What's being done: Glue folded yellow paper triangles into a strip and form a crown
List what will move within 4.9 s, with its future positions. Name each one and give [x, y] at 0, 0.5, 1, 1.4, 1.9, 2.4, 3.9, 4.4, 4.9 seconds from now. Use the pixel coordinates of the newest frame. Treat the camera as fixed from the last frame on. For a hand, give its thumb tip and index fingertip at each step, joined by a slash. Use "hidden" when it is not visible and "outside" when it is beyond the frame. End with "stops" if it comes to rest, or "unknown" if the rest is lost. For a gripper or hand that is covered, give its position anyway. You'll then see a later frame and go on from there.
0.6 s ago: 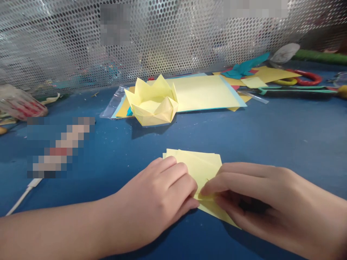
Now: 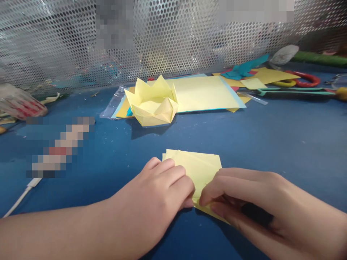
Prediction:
left hand: [186, 190]/[183, 209] [186, 190]/[182, 206] [186, 195]/[187, 207] [182, 189]/[190, 203] [180, 188]/[188, 201] [169, 189]/[189, 195] [187, 194]/[194, 201] [187, 192]/[195, 199] [189, 191]/[194, 200]
right hand: [214, 207]/[213, 223] [211, 201]/[206, 223] [206, 199]/[195, 220] [207, 202]/[196, 220] [211, 202]/[214, 222] [204, 199]/[199, 216] [211, 203]/[221, 215] unknown

